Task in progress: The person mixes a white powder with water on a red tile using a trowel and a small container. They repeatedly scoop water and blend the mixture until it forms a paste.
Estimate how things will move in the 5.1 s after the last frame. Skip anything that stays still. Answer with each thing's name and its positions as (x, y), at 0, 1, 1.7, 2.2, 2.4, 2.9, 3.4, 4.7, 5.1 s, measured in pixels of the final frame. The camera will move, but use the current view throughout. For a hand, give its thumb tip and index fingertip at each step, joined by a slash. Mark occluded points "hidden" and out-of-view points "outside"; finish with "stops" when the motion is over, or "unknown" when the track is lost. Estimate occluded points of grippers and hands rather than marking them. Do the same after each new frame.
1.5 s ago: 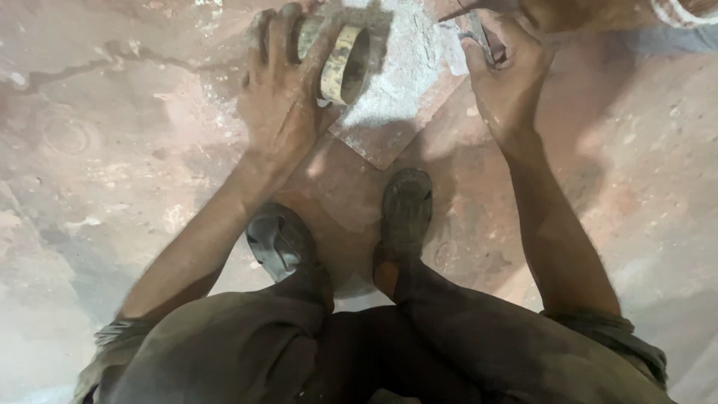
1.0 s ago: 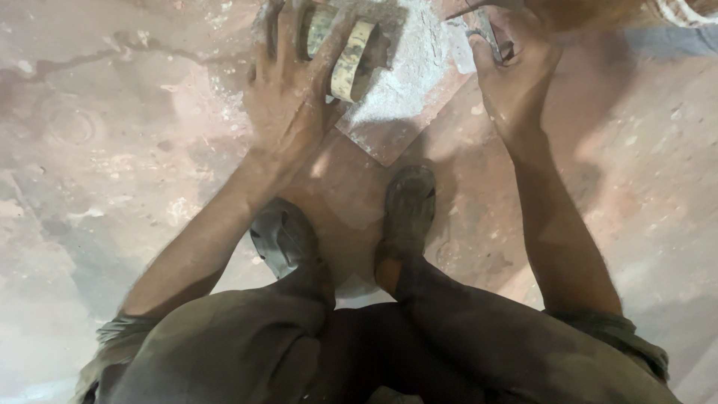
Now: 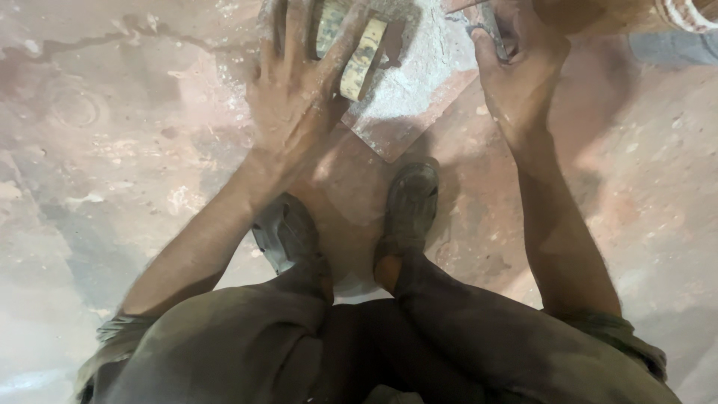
small stained round container: (346, 44) (280, 52) (193, 79) (184, 80) (186, 78) (192, 69) (190, 61) (212, 67) (212, 67)
flat metal scraper trowel: (482, 27) (406, 36) (371, 43) (379, 54) (374, 62) (505, 17) outside (463, 4) (460, 112)
pile of white powder: (417, 62) (417, 62) (354, 70) (347, 71) (344, 70) (366, 55) (376, 53) (372, 64) (375, 63)
left hand: (363, 86)/(358, 11) (309, 83)/(233, 20) (257, 92)/(177, 46) (250, 89)/(174, 52) (255, 89)/(169, 46) (252, 90)/(184, 46) (252, 86)/(187, 48) (331, 144)/(294, 127) (320, 129)/(282, 103)
right hand: (482, 34)/(490, 13) (427, 43)/(422, 29) (406, 53)/(385, 62) (414, 68)/(380, 71) (402, 67)/(381, 69) (514, 11)/(524, 5) outside outside (477, 109)/(483, 103)

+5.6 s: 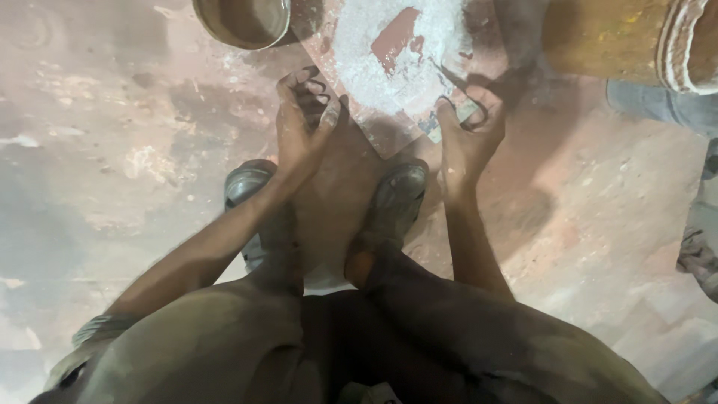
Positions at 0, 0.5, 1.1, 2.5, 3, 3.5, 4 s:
flat metal scraper trowel: (444, 108) (389, 129) (372, 129) (455, 22) (406, 32) (416, 53) (421, 67)
pile of white powder: (395, 56) (394, 54) (397, 43) (383, 38) (376, 39) (372, 46) (372, 49)
left hand: (335, 109)/(309, 72) (333, 102)/(310, 67) (327, 100)/(314, 74) (304, 84)/(318, 84) (319, 85)/(333, 78) (314, 85)/(330, 80) (313, 89)/(328, 82)
right hand: (445, 108)/(467, 97) (405, 134)/(402, 128) (385, 143)/(385, 140) (449, 37)/(456, 7) (424, 49)/(411, 36) (432, 75)/(418, 63) (426, 81)/(425, 71)

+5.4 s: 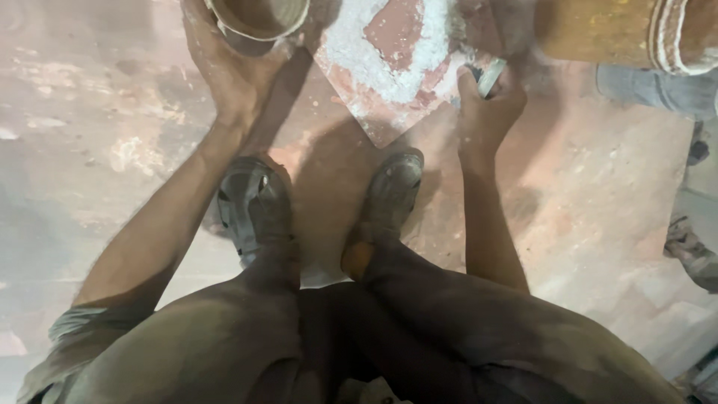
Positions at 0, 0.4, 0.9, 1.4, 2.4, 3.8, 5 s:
small stained round container: (256, 19) (353, 27) (384, 29) (401, 33) (371, 23) (224, 4) outside
flat metal scraper trowel: (471, 74) (473, 78) (477, 85) (476, 85) (494, 71) (477, 46) outside
pile of white powder: (388, 47) (388, 47) (388, 47) (388, 47) (388, 47) (378, 26) (325, 13)
left hand: (297, 41)/outside (356, 58)/outside (349, 43)/outside (356, 37)/(408, 6) (375, 63)/outside (266, 32)/outside (314, 66)/(289, 33)
right hand: (466, 76)/(474, 68) (471, 78)/(477, 78) (472, 80)/(479, 77) (469, 80)/(476, 80) (491, 71)/(493, 67) (471, 40)/(488, 29) outside

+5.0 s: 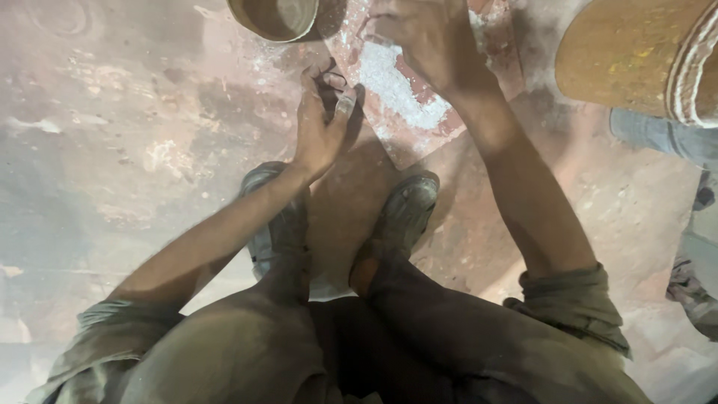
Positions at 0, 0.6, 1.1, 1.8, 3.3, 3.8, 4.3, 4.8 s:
flat metal scraper trowel: (371, 27) (371, 54) (490, 113) (465, 147) (432, 53) (450, 72) (428, 57) (447, 73)
pile of white powder: (402, 79) (426, 75) (422, 67) (429, 72) (414, 72) (417, 73) (415, 78) (414, 78)
left hand: (351, 93)/(331, 60) (322, 76)/(324, 54) (341, 86)/(332, 59) (357, 96)/(338, 63) (352, 95)/(335, 57) (346, 93)/(333, 59) (343, 94)/(333, 60) (352, 96)/(329, 60)
right hand: (400, 27)/(377, 31) (381, 82)/(376, 86) (496, 109)/(506, 103) (471, 147)/(476, 145) (449, 71)/(449, 60) (457, 99)/(453, 90) (445, 72)/(439, 60) (459, 82)/(446, 78)

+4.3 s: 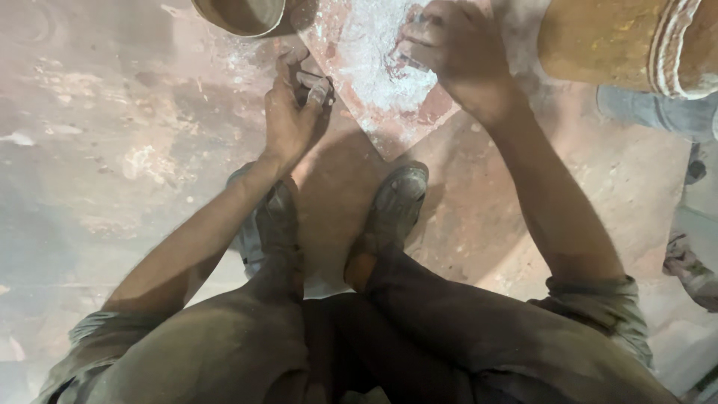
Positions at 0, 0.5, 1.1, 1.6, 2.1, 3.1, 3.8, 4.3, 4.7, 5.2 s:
small stained round container: (239, 13) (239, 13) (239, 13) (241, 27) (289, 34) (389, 47) (305, 18) (304, 17) (314, 20) (302, 19)
flat metal scraper trowel: (405, 39) (426, 53) (441, 61) (481, 65) (486, 68) (499, 84) (499, 80) (516, 58) (481, 32) (497, 97)
pile of white powder: (386, 56) (384, 56) (403, 56) (425, 76) (425, 76) (425, 76) (425, 76) (425, 76) (414, 59) (415, 54)
left hand: (322, 85)/(309, 50) (332, 85)/(305, 50) (322, 82)/(276, 47) (287, 40)/outside unknown
right hand: (424, 53)/(416, 41) (439, 63)/(425, 59) (457, 62)/(447, 61) (472, 68)/(469, 53) (482, 76)/(492, 66) (488, 83)/(494, 78) (488, 75)/(498, 66) (508, 57)/(513, 51) (478, 35)/(509, 12) (496, 96)/(504, 87)

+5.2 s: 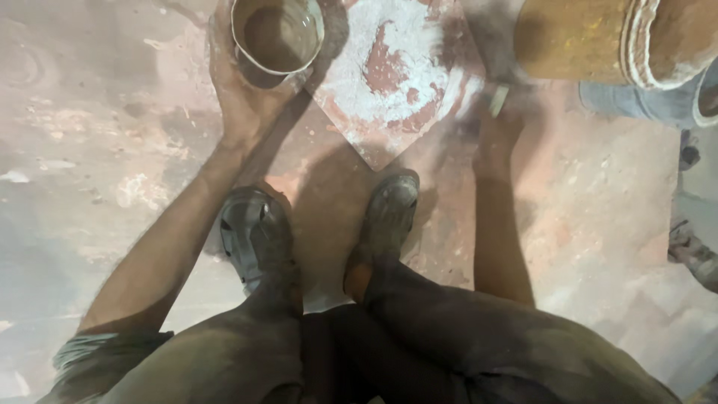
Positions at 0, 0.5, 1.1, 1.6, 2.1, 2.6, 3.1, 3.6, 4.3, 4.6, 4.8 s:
small stained round container: (277, 37) (290, 43) (305, 46) (304, 44) (299, 42) (294, 46) (311, 51) (342, 51) (363, 45) stops
flat metal scraper trowel: (478, 97) (463, 60) (456, 107) (386, 42) (413, 62) (475, 49) (449, 51) (470, 81) (472, 104) stops
pile of white powder: (388, 62) (391, 73) (385, 70) (372, 73) (373, 59) (380, 59) (388, 60) (406, 70) stops
left hand: (312, 70)/(244, 7) (317, 76)/(254, 15) (247, 42)/(278, 13) (280, 57)/(278, 12) (310, 79)/(250, 15) (301, 74)/(250, 9) (342, 79)/(285, 8) (356, 97)/(344, 20) (347, 77)/(399, 30) (341, 71)/(402, 30) (355, 76)/(400, 30)
right hand: (477, 95)/(484, 87) (452, 66)/(468, 56) (445, 104)/(466, 88) (408, 54)/(391, 52) (431, 77)/(418, 78) (473, 55)/(477, 49) (454, 56)/(459, 43) (466, 81)/(481, 62) (464, 104)/(465, 100) stops

